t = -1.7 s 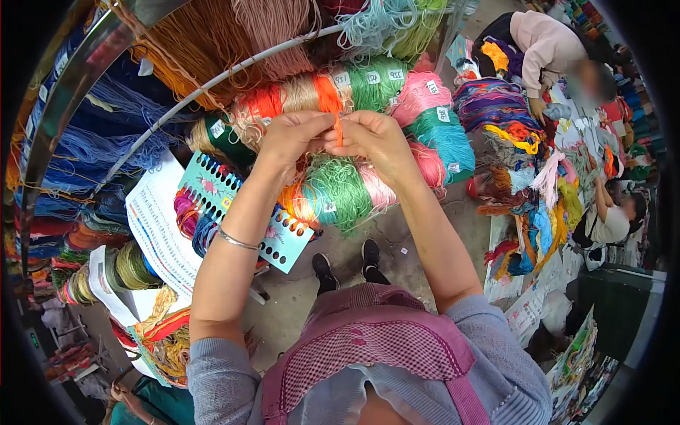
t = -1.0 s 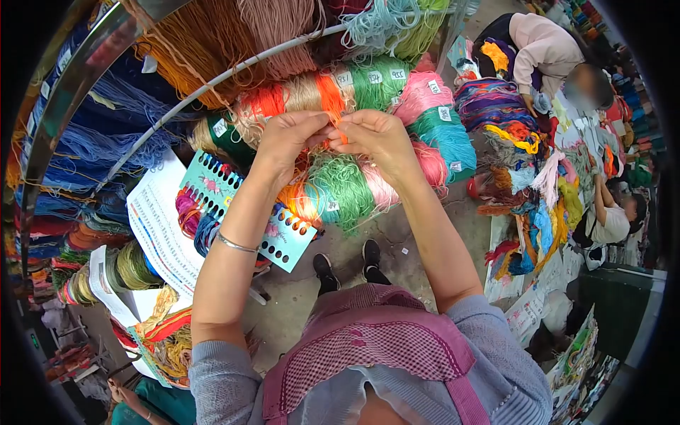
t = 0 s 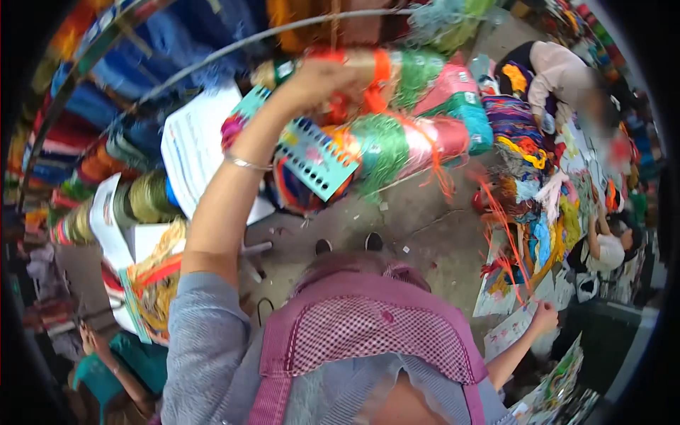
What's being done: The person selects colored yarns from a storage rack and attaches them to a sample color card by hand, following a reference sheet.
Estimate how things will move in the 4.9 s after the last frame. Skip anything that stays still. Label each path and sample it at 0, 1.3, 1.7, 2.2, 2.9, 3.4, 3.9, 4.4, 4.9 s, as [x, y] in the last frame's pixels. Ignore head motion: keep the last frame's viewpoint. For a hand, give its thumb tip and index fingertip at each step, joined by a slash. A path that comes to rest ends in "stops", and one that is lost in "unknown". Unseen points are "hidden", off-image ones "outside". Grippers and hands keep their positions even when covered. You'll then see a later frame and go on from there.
teal perforated sample card: [297, 143] [283, 130] [283, 128] [283, 130] [287, 134] [300, 138] stops
bright orange yarn bunch: [504, 234] [318, 152] [309, 153] [302, 159] [234, 227] [262, 220] stops
pink yarn strands: hidden hidden hidden hidden hidden [435, 166] [451, 160] stops
left hand: [353, 77]/[356, 87] [295, 161]/[301, 154] [272, 171]/[278, 165] [286, 171]/[285, 176] [157, 288]/[163, 298] [263, 188]/[262, 176] [410, 182]/[409, 178] [418, 191]/[418, 190] [429, 196]/[428, 196]
right hand: [543, 296]/[544, 302] [304, 172]/[302, 154] [306, 167]/[306, 150] [305, 168]/[301, 141] [301, 173]/[301, 142] [453, 160]/[453, 158] [464, 156]/[468, 155] [461, 152]/[466, 152] [458, 153]/[462, 152]

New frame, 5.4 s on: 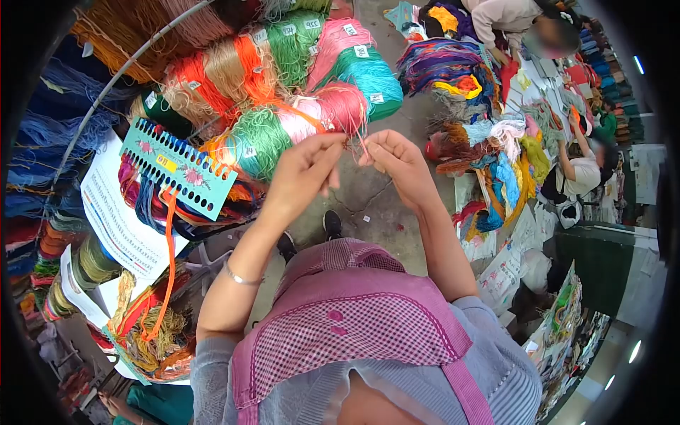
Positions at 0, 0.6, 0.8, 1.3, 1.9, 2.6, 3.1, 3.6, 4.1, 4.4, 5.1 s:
pink yarn strands: [357, 145] [363, 147] [359, 144] [372, 134] [370, 158] [452, 180] [531, 202] [187, 191] [197, 187] [192, 189] [188, 192]
left hand: [338, 151]/[347, 149] [356, 134]/[364, 137] [349, 138]/[358, 141] [350, 147]/[350, 146] [354, 148]/[358, 155] [358, 175]/[350, 175] [323, 204]/[322, 201] [179, 219]/[186, 204] [184, 201]/[192, 192] [185, 199]/[193, 195] [162, 231]/[166, 226]
right hand: [373, 150]/[365, 144] [375, 148]/[366, 148] [374, 142]/[362, 146] [380, 150]/[371, 148] [382, 171]/[371, 171] [474, 185]/[469, 189] [539, 227]/[539, 233] [195, 187]/[196, 187] [195, 202]/[190, 187] [194, 201]/[189, 186] [195, 197]/[189, 181]

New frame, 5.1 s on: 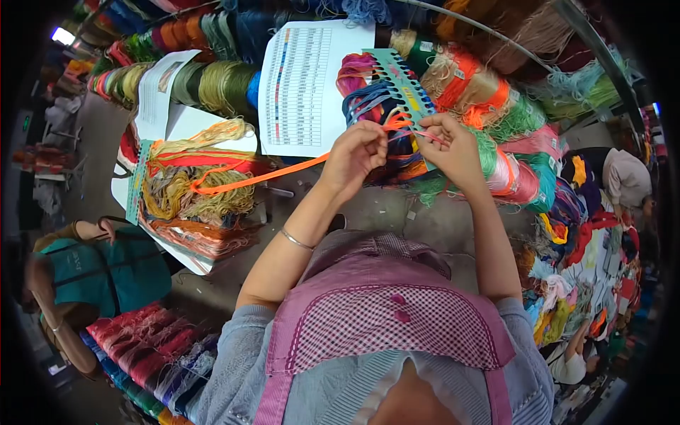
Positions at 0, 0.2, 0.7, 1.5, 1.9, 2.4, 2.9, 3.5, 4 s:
teal perforated sample card: [411, 100] [411, 103] [409, 100] [411, 111] [411, 111] [411, 111] [380, 104] [390, 103] [390, 103]
pink yarn strands: [424, 135] [420, 134] [418, 139] [293, 159] [273, 164] stops
left hand: [374, 133]/[382, 134] [375, 134]/[386, 135] [395, 140]/[387, 146] [298, 133]/[301, 129] [411, 149]/[394, 151] [391, 133]/[386, 147] [365, 132]/[347, 141] [423, 156]/[432, 153] [445, 157]/[441, 152]
right hand: [419, 141]/[423, 127] [419, 143]/[423, 128] [413, 146]/[424, 117] [486, 191]/[491, 189] [486, 180]/[493, 175] [447, 163]/[453, 159] [461, 168]/[464, 158] [450, 173]/[456, 165] [450, 185]/[453, 182]

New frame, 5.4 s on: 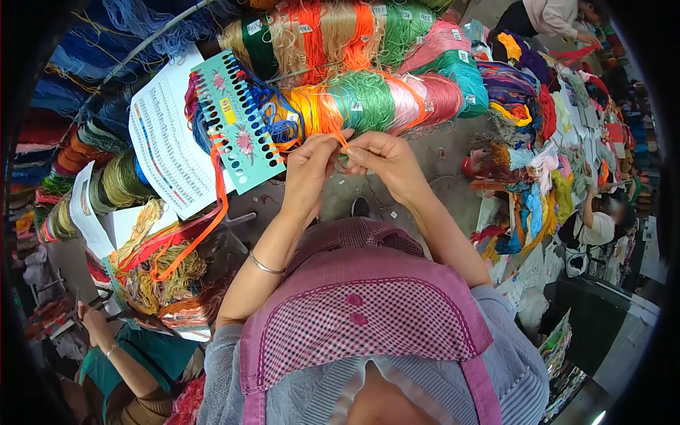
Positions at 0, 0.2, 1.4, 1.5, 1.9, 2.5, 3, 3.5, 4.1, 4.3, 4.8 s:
teal perforated sample card: [235, 120] [235, 120] [221, 123] [222, 122] [221, 116] [223, 118] [228, 105] [223, 113] [213, 111] [162, 157] [162, 157]
bright orange yarn bunch: [342, 141] [362, 152] [280, 124] [283, 127] [306, 124] [311, 121] [214, 181] [241, 193] stops
left hand: [333, 142]/[346, 134] [337, 140]/[345, 140] [236, 168]/[237, 154] [242, 168]/[238, 150] [244, 157]/[251, 149] [252, 162]/[260, 161] [118, 247]/[126, 260] [166, 195]/[170, 195] [122, 216]/[119, 213] [101, 224]/[93, 225] [71, 213]/[69, 214]
right hand: [353, 152]/[347, 153] [378, 174]/[377, 176] [250, 146]/[252, 143] [245, 149]/[246, 143] [251, 172]/[249, 152] [256, 168]/[244, 127] [253, 155]/[250, 122] [243, 139]/[236, 91] [242, 102]/[230, 68] [149, 148]/[132, 132] [85, 221]/[81, 215]

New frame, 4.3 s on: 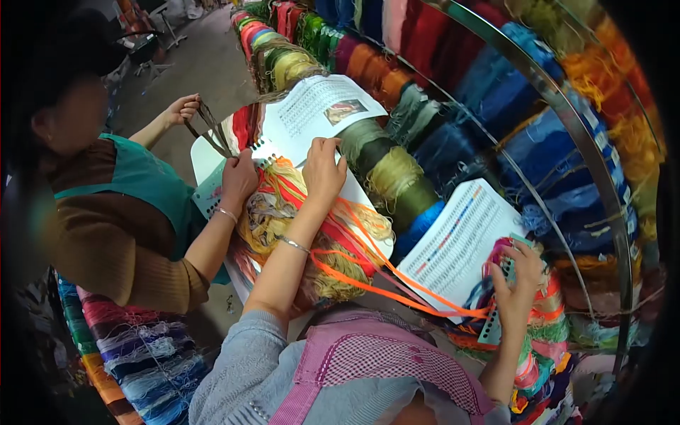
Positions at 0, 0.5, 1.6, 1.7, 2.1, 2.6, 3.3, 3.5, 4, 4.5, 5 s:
pale lavender yarn strands: hidden [308, 71] [304, 73] [301, 73] [300, 69] [300, 74] [296, 71] stops
left hand: [344, 158]/[339, 144] [316, 83]/[310, 78] [297, 73]/[294, 74] [294, 71]/[291, 72] [291, 71]/[293, 73] [294, 70]/[298, 74] [292, 69]/[294, 73] [291, 69]/[293, 72] [285, 68]/[286, 73] [294, 69]/[297, 73] [285, 68]/[287, 76]
right hand: [497, 272]/[509, 254] [380, 163]/[380, 150] [327, 89]/[327, 89] [325, 89]/[324, 88] [306, 75]/[305, 77] [305, 66]/[299, 70] [298, 70]/[295, 73] [298, 69]/[295, 74] [300, 70]/[300, 74] [298, 74]/[298, 76] [307, 60]/[305, 62]

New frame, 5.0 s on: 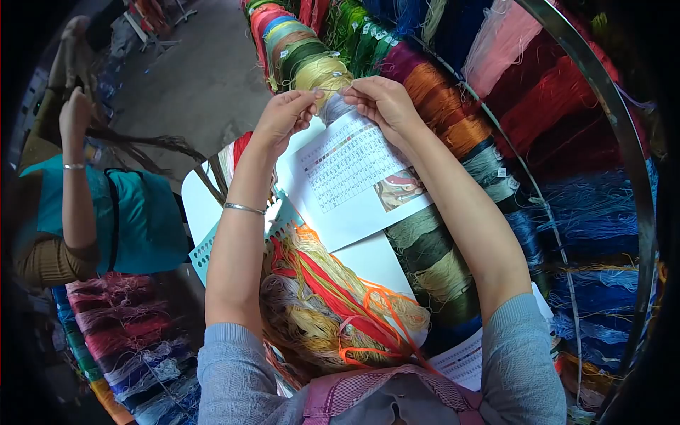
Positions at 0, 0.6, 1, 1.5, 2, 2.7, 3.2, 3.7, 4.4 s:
pale lavender yarn strands: [333, 91] [329, 91] [163, 33] hidden outside [501, 414] [496, 414] [497, 416] [432, 371]
right hand: [355, 84]/[350, 85] [363, 95]/[363, 94] [355, 105]/[347, 92] unknown

